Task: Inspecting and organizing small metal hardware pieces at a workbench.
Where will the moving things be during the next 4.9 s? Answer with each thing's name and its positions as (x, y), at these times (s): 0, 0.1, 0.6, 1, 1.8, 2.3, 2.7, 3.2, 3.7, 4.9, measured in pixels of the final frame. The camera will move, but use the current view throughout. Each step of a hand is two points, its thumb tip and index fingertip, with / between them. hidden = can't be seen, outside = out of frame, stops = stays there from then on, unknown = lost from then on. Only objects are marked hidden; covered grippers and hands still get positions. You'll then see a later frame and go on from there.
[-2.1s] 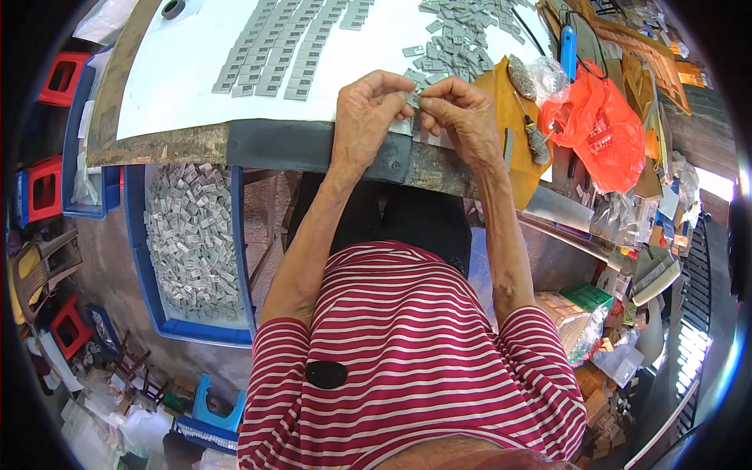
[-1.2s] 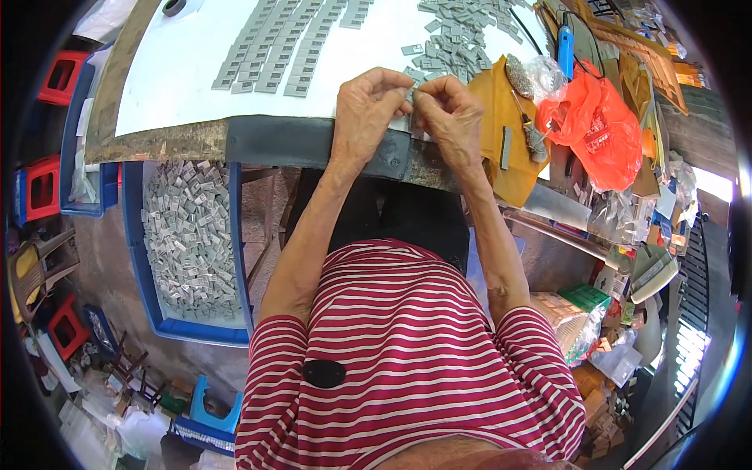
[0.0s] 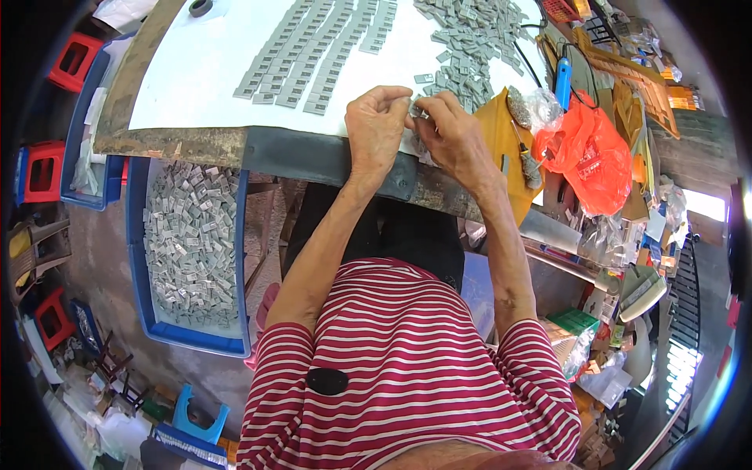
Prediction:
small grey metal plate: (416, 110) (414, 104) (382, 75) (369, 63) (364, 57) stops
left hand: (408, 98)/(411, 93) (404, 95)/(408, 89) (373, 103)/(364, 79) (378, 109)/(375, 83) (381, 113)/(387, 97) (386, 114)/(392, 103) (383, 113)/(391, 101) (406, 122)/(420, 111) (407, 126)/(414, 115) (409, 121)/(411, 104)
right hand: (422, 121)/(422, 107) (419, 115)/(419, 101) (397, 84)/(396, 73) (385, 78)/(383, 61) (377, 64)/(382, 53) (377, 61)/(385, 54) (395, 50)/(401, 47) (496, 109)/(493, 106) (528, 161)/(525, 158) (508, 155)/(510, 151)

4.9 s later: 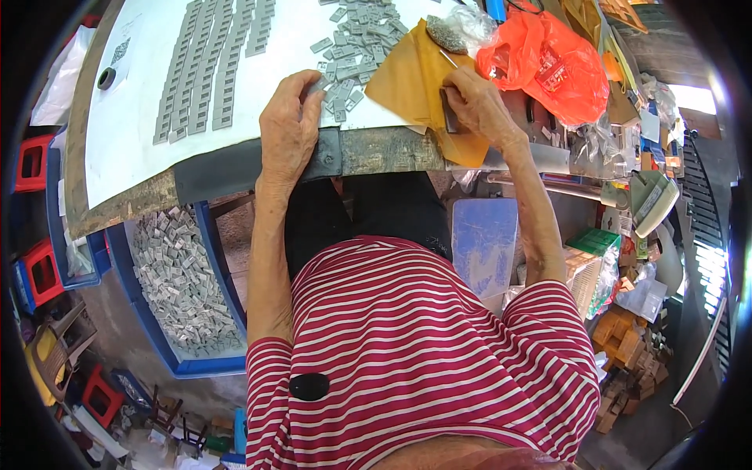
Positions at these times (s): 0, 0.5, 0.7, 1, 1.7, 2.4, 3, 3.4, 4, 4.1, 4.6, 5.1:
small grey metal plate: (317, 86) (308, 85) (306, 84) (302, 83) (309, 88) (322, 97) (318, 101) (312, 104) (308, 96) (307, 94) (277, 62) (264, 63)
left hand: (318, 94)/(314, 77) (311, 93)/(311, 72) (309, 91)/(310, 72) (309, 89)/(310, 70) (305, 91)/(317, 80) (316, 97)/(325, 85) (313, 98)/(320, 84) (307, 95)/(312, 81) (302, 89)/(304, 75) (302, 85)/(302, 73) (280, 91)/(269, 74) (280, 92)/(271, 73)
right hand: (450, 89)/(450, 84) (425, 66)/(420, 73) (406, 63)/(403, 73) (376, 65)/(371, 69) (334, 81)/(329, 74) (336, 101)/(343, 93) (333, 102)/(338, 95) (328, 96)/(326, 96) (328, 101)/(324, 88) (327, 97)/(322, 84) (299, 63)/(296, 53) (286, 60)/(286, 51)

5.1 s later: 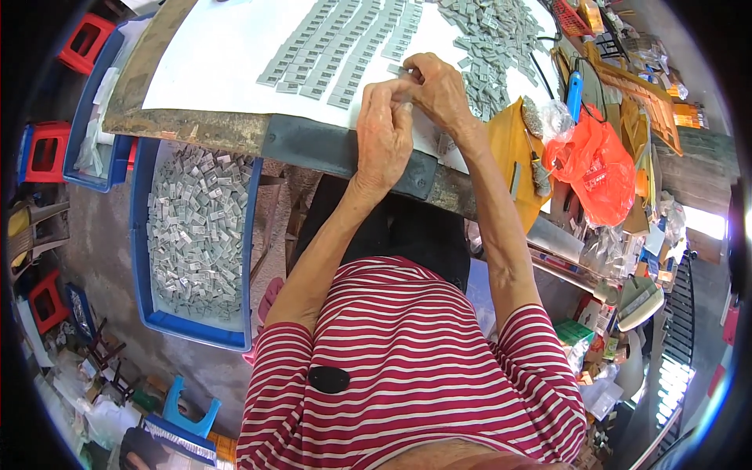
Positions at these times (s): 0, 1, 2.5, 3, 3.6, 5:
left hand: (405, 104)/(406, 84) (407, 111)/(412, 96) (409, 115)/(415, 103) (409, 115)/(415, 102) (409, 116)/(418, 105) (421, 122)/(430, 103)
right hand: (409, 77)/(410, 68) (410, 79)/(413, 70) (396, 70)/(407, 63) (390, 68)/(407, 62) (471, 65)/(469, 65) (518, 166)/(519, 160)

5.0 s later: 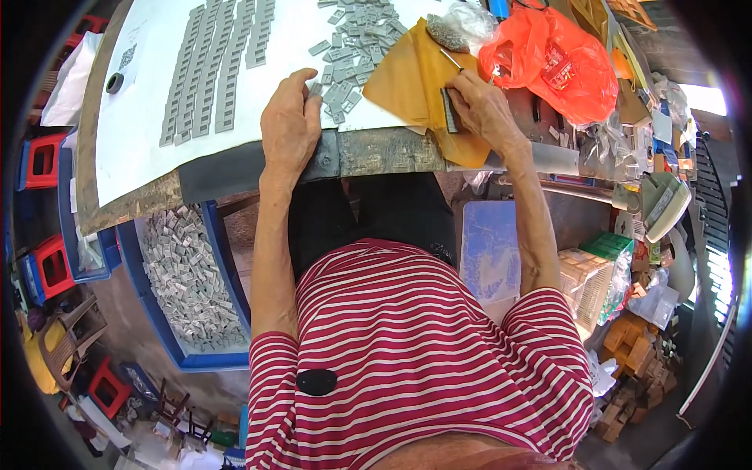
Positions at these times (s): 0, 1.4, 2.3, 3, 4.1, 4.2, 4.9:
thin metal pick tool: (454, 62) (453, 60) (453, 61) hidden (431, 61) stops
left hand: (313, 99)/(313, 76) (311, 90)/(311, 76) (311, 92)/(311, 78) (304, 85)/(301, 70) (300, 85)/(309, 69) (300, 85)/(310, 70) (316, 91)/(321, 76)
right hand: (454, 92)/(452, 85) (452, 80)/(455, 81) (453, 85)/(453, 86) (361, 74)/(365, 82) (323, 79)/(327, 88) stops

